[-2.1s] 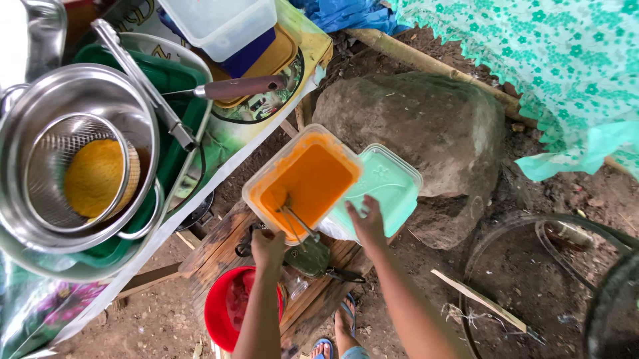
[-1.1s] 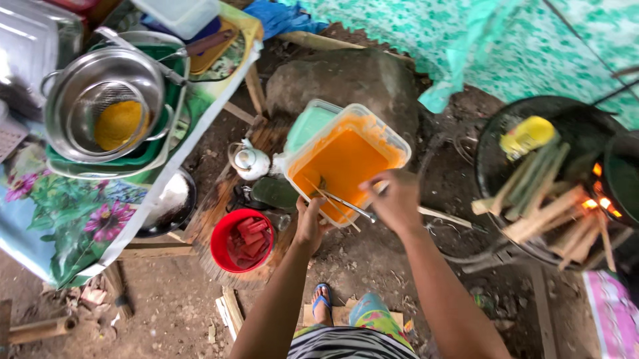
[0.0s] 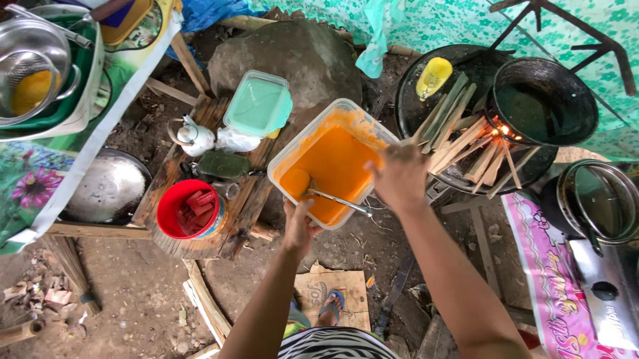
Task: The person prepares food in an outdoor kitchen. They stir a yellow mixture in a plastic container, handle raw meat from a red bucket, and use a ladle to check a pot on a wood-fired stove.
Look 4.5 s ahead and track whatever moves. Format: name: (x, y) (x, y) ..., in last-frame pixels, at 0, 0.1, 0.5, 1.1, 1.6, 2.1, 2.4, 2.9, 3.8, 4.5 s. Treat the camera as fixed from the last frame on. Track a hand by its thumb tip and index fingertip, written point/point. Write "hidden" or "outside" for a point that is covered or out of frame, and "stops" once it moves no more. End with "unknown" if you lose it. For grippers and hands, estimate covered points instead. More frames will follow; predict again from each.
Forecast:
plastic container of orange batter: (334, 164) (334, 163) (317, 167) (307, 165) (318, 166) (327, 173) (342, 178) (336, 172) (337, 167) (343, 163)
metal spoon: (329, 197) (322, 194) (341, 147) (344, 165) (339, 175) (363, 156) (349, 171) (337, 185) (374, 161) (386, 172)
left hand: (308, 201)/(298, 191) (309, 201)/(297, 191) (292, 204)/(280, 195) (281, 204)/(269, 193) (290, 203)/(279, 192) (302, 211)/(292, 198) (311, 214)/(300, 199) (301, 209)/(297, 196) (306, 206)/(300, 191) (316, 201)/(305, 188)
right hand: (368, 169)/(383, 158) (344, 200)/(355, 193) (371, 162)/(369, 162) (373, 179)/(375, 180) (372, 185)/(371, 184) (391, 172)/(394, 174) (371, 179)/(376, 180) (368, 187)/(366, 187) (411, 175)/(409, 173) (417, 188)/(419, 187)

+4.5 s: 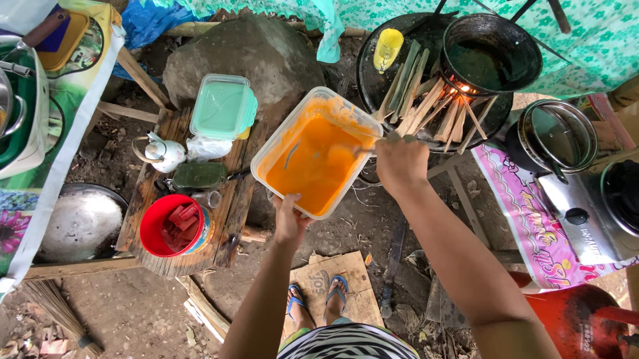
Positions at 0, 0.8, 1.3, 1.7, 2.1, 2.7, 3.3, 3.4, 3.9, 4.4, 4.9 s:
plastic container of orange batter: (316, 153) (326, 155) (324, 158) (328, 156) (329, 154) (327, 155) (314, 150) (308, 153) (297, 154) (290, 148) (310, 149)
metal spoon: (359, 152) (351, 133) (346, 162) (348, 166) (349, 157) (343, 171) (349, 141) (345, 141) (296, 151) (315, 158) (317, 163)
left hand: (297, 195)/(284, 185) (307, 193)/(292, 186) (304, 196)/(288, 188) (304, 197)/(294, 184) (302, 196)/(294, 184) (297, 197)/(294, 182) (287, 198)/(282, 179) (281, 197)/(277, 180) (262, 196)/(263, 181) (255, 191)/(255, 176) (276, 188)/(277, 172)
right hand: (391, 160)/(394, 159) (374, 150)/(373, 148) (381, 174)/(374, 168) (393, 173)/(382, 167) (388, 165)/(379, 161) (384, 171)/(372, 168) (391, 152)/(379, 145) (385, 150)/(375, 145) (328, 159)/(327, 155) (353, 162)/(340, 157) (358, 178)/(351, 171)

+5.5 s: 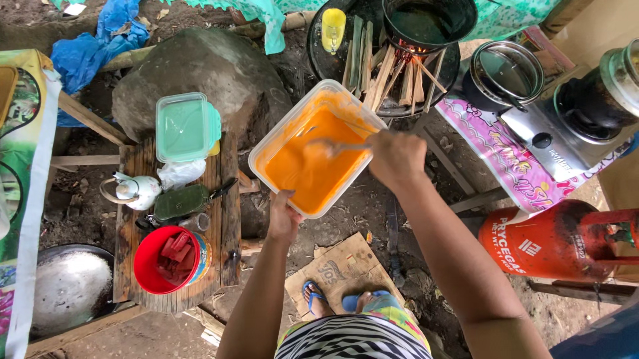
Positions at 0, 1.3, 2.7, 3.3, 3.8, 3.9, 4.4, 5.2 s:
plastic container of orange batter: (316, 149) (336, 147) (330, 179) (354, 201) (361, 209) (362, 210) (359, 227) (374, 211)
metal spoon: (341, 148) (347, 145) (331, 185) (363, 215) (388, 216) (398, 209) (383, 216) (411, 213)
left hand: (291, 191)/(288, 174) (315, 190)/(301, 181) (305, 222)/(299, 206) (319, 238)/(313, 220) (325, 248)/(317, 227) (328, 250)/(318, 229) (332, 266)/(316, 236) (343, 258)/(324, 232)
right hand: (382, 154)/(374, 149) (377, 150)/(380, 152) (362, 187)/(364, 184) (398, 230)/(394, 229) (427, 233)/(422, 232) (432, 229)/(430, 227) (421, 228)/(425, 227) (448, 229)/(445, 224)

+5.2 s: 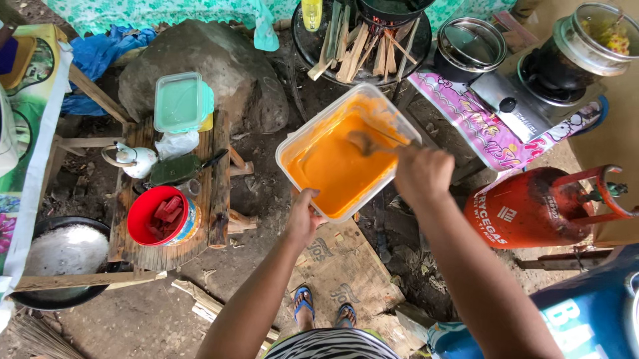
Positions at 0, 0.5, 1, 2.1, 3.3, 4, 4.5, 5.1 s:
plastic container of orange batter: (346, 153) (333, 157) (319, 162) (320, 164) (323, 179) (249, 231) (234, 230) (242, 212)
metal spoon: (376, 148) (371, 162) (359, 162) (361, 142) (346, 177) (291, 212) stops
left hand: (318, 191)/(304, 177) (308, 198)/(294, 184) (301, 205)/(285, 195) (304, 206)/(289, 197) (308, 227)/(294, 215) (241, 283)/(233, 268) (229, 278)/(225, 263) (178, 259)/(201, 260)
right hand: (408, 157)/(408, 157) (403, 171)/(391, 168) (394, 170)/(376, 163) (388, 167)/(376, 150) (373, 193)/(367, 185) (291, 214)/(292, 220) (267, 215)/(263, 214) (267, 199)/(275, 199)

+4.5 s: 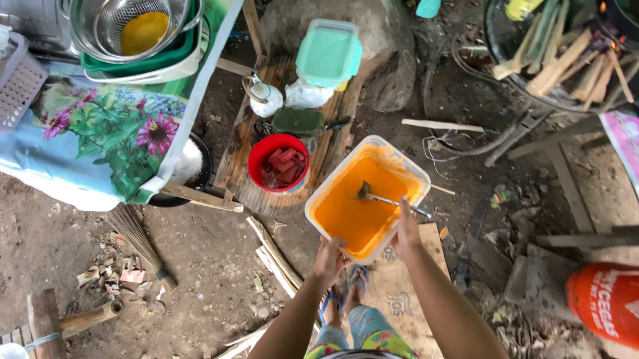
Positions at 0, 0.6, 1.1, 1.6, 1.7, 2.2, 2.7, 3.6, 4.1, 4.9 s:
plastic container of orange batter: (367, 199) (363, 185) (345, 189) (325, 182) (321, 178) (322, 166) (312, 142) stops
red bucket: (279, 164) (279, 164) (282, 172) (262, 167) (261, 168) (260, 145) stops
left hand: (343, 242)/(336, 224) (287, 200)/(299, 209) (277, 201)/(272, 194) (255, 197)/(248, 193) (252, 195)/(244, 194) (266, 174)/(266, 166) (270, 179)/(266, 172) (278, 168)/(279, 167) (264, 164)/(264, 156) (267, 173)/(264, 170)
right hand: (403, 199)/(391, 195) (390, 180)/(392, 183) (367, 183)/(366, 185) (344, 173)/(346, 174) (341, 170)/(343, 168) (336, 156)/(343, 155) (329, 146)/(347, 132) (304, 139)/(302, 133) (298, 136)/(295, 131) (285, 160)/(284, 160)

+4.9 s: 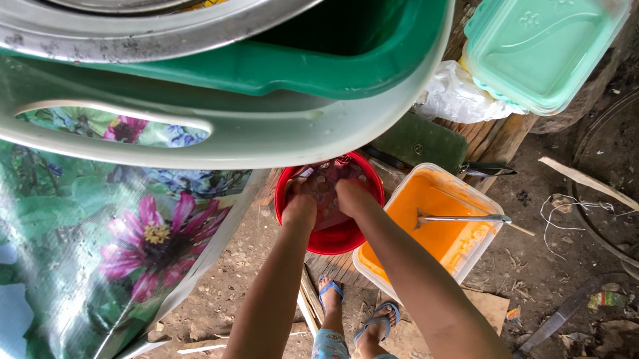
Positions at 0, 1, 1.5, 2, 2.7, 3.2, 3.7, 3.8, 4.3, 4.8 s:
handful of coins: hidden hidden hidden (321, 200) (371, 286) outside outside outside hidden hidden
left hand: (309, 203)/(305, 192) (333, 176)/(334, 176) (321, 181)/(319, 176) (315, 198)/(320, 194) (301, 280)/(351, 265) outside outside outside outside outside
right hand: (344, 199)/(341, 195) (348, 186)/(353, 182) (352, 194)/(350, 196) (345, 197)/(345, 188) (397, 273)/(381, 268) outside outside outside outside outside

